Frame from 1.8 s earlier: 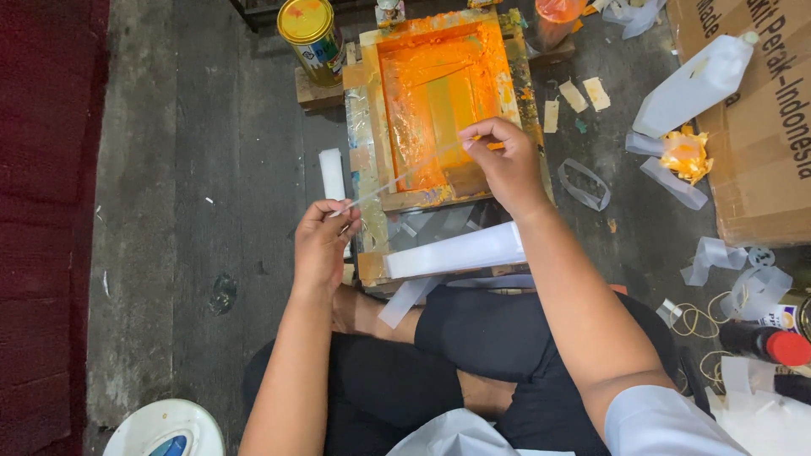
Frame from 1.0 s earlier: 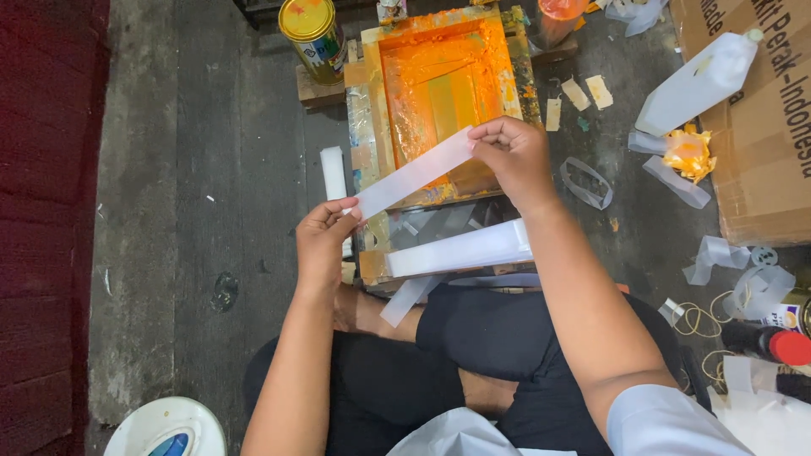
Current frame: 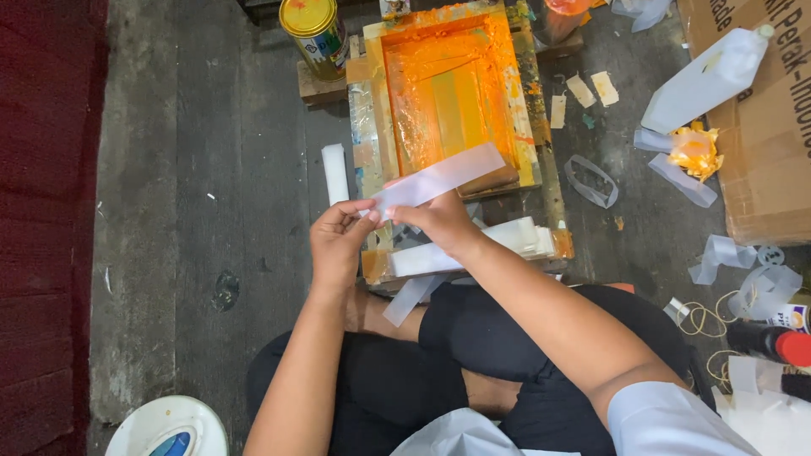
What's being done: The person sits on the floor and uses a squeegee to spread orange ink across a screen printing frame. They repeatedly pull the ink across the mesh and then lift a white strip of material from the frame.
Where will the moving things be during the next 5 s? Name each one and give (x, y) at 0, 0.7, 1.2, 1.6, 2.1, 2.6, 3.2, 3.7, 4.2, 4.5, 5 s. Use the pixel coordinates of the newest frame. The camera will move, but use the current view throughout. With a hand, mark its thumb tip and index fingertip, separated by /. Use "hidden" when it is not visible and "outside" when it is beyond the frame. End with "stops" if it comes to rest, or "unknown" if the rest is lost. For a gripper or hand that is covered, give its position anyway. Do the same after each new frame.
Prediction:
translucent white plastic strip: (435, 180) (430, 174) (423, 169) (416, 167) (411, 166) (410, 166) (409, 169) (375, 193) (312, 187) (306, 168) (336, 195)
left hand: (376, 214)/(369, 201) (371, 211)/(364, 200) (359, 207)/(354, 196) (356, 205)/(349, 195) (350, 205)/(346, 196) (351, 205)/(346, 196) (349, 206)/(340, 197) (315, 227)/(301, 207) (284, 232)/(281, 224) (302, 227)/(297, 221) (334, 231)/(332, 228)
right hand: (386, 215)/(391, 193) (403, 198)/(409, 192) (413, 177)/(418, 171) (425, 166)/(430, 171) (435, 153)/(442, 150) (461, 137)/(466, 129) (467, 141)/(466, 129) (444, 164)/(445, 154) (359, 157)/(351, 158) (317, 117)/(305, 118) (341, 156)/(332, 155)

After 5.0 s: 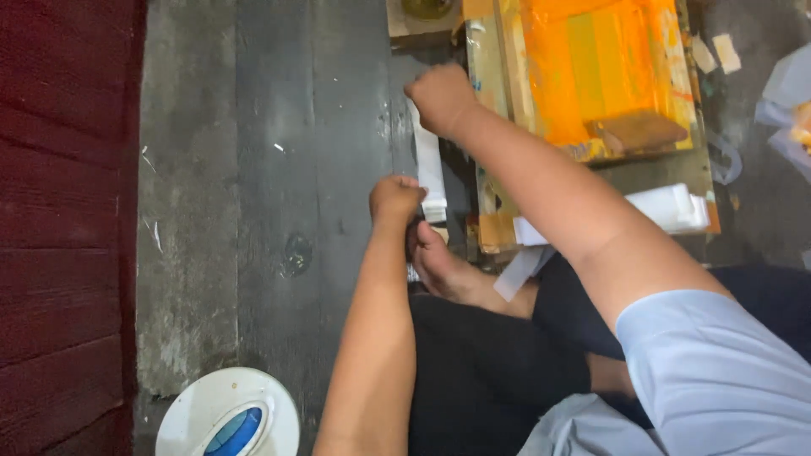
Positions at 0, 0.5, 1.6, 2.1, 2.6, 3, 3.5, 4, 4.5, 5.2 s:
translucent white plastic strip: hidden hidden hidden hidden (612, 221) (620, 87) (579, 101) (587, 125) (617, 147) (635, 151)
left hand: (423, 192)/(417, 189) (427, 183)/(412, 189) (542, 237)/(536, 208) (530, 235)/(527, 210) (553, 221)/(548, 219) (606, 187)/(587, 174) (597, 193)/(591, 189) (582, 204)/(579, 205) (590, 219)/(589, 223) (587, 220)/(584, 222)
right hand: (436, 107)/(426, 105) (426, 134)/(401, 98) (621, 212)/(612, 196) (619, 213)/(612, 195) (650, 214)/(650, 205) (649, 116)/(651, 112) (605, 141)/(607, 137) (594, 156)/(593, 145) (637, 120)/(642, 118) (677, 103)/(677, 104)

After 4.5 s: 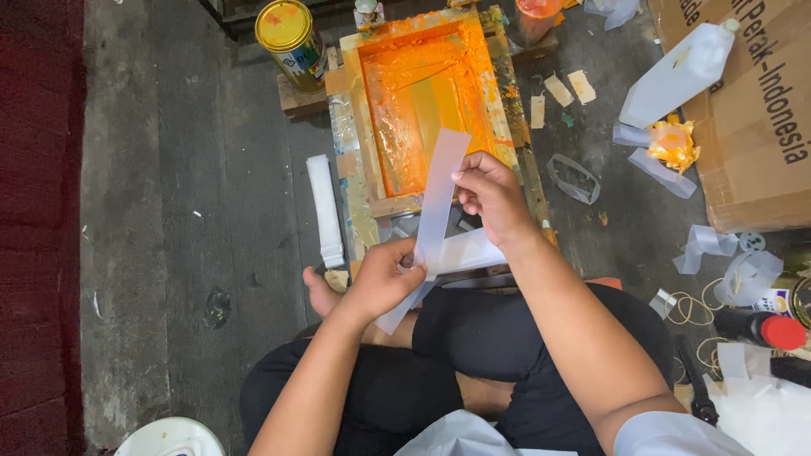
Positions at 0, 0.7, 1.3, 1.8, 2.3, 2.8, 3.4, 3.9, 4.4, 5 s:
translucent white plastic strip: (438, 200) (452, 203) (457, 208) (447, 195) (450, 189) (444, 184) (427, 175) (415, 194) (426, 182) (442, 184)
left hand: (423, 265)/(423, 268) (421, 266)/(419, 268) (428, 266)/(422, 255) (418, 250)/(417, 232) (405, 249)/(410, 226) (403, 247)/(406, 222) (396, 243)/(396, 212) (394, 242)/(394, 211) (397, 243)/(397, 213) (401, 250)/(406, 221)
right hand: (453, 175)/(459, 173) (481, 159)/(485, 158) (483, 148)/(477, 147) (516, 130)/(473, 141) (491, 148)/(486, 154) (468, 159)/(466, 164) (417, 214)/(417, 210) (398, 240)/(398, 225) (414, 219)/(416, 201) (446, 185)/(452, 172)

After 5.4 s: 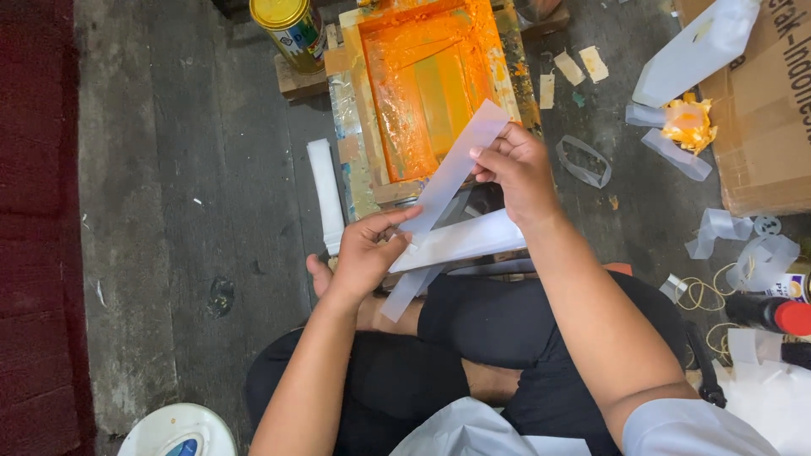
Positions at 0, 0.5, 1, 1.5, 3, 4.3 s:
translucent white plastic strip: (452, 172) (454, 175) (451, 181) (402, 210) (431, 150) (453, 169)
wooden screen printing frame with orange ink: (431, 89) (431, 89) (431, 89) (432, 91) (425, 30) (439, 56)
wooden squeegee: (473, 160) (473, 160) (473, 160) (473, 160) (454, 45) (466, 104)
left hand: (407, 234)/(415, 206) (405, 237)/(414, 210) (394, 241)/(409, 215) (376, 243)/(381, 213) (437, 199)/(433, 164) (385, 195)/(344, 166)
right hand: (472, 152)/(479, 138) (488, 139)/(495, 124) (499, 131)/(503, 124) (464, 197)/(456, 131) (465, 97)/(453, 42) (472, 144)/(454, 102)

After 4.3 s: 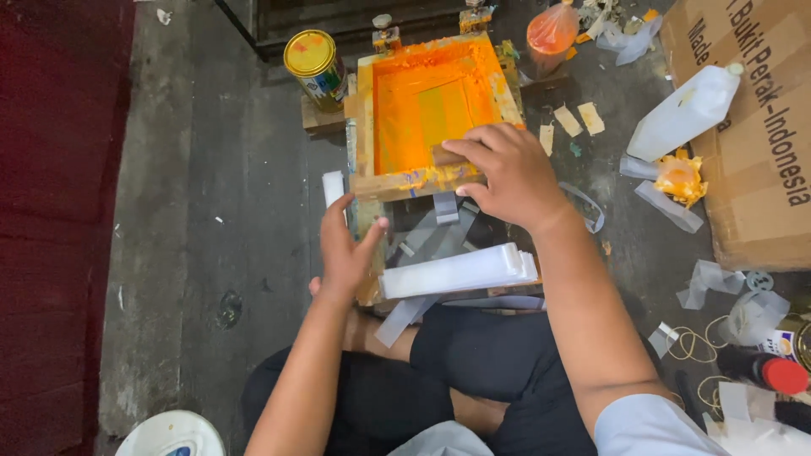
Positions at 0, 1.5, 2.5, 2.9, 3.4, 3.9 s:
wooden screen printing frame with orange ink: (436, 111) (437, 136) stops
wooden squeegee: (456, 153) (444, 130) (449, 143) (446, 178) (438, 137) (441, 201)
left hand: (384, 226)/(349, 198) (387, 226)/(365, 204) stops
right hand: (463, 187)/(448, 150) (453, 144)/(428, 121) (454, 148)/(433, 134) (449, 190)/(433, 175) (445, 147)/(426, 129) (445, 212)/(430, 204)

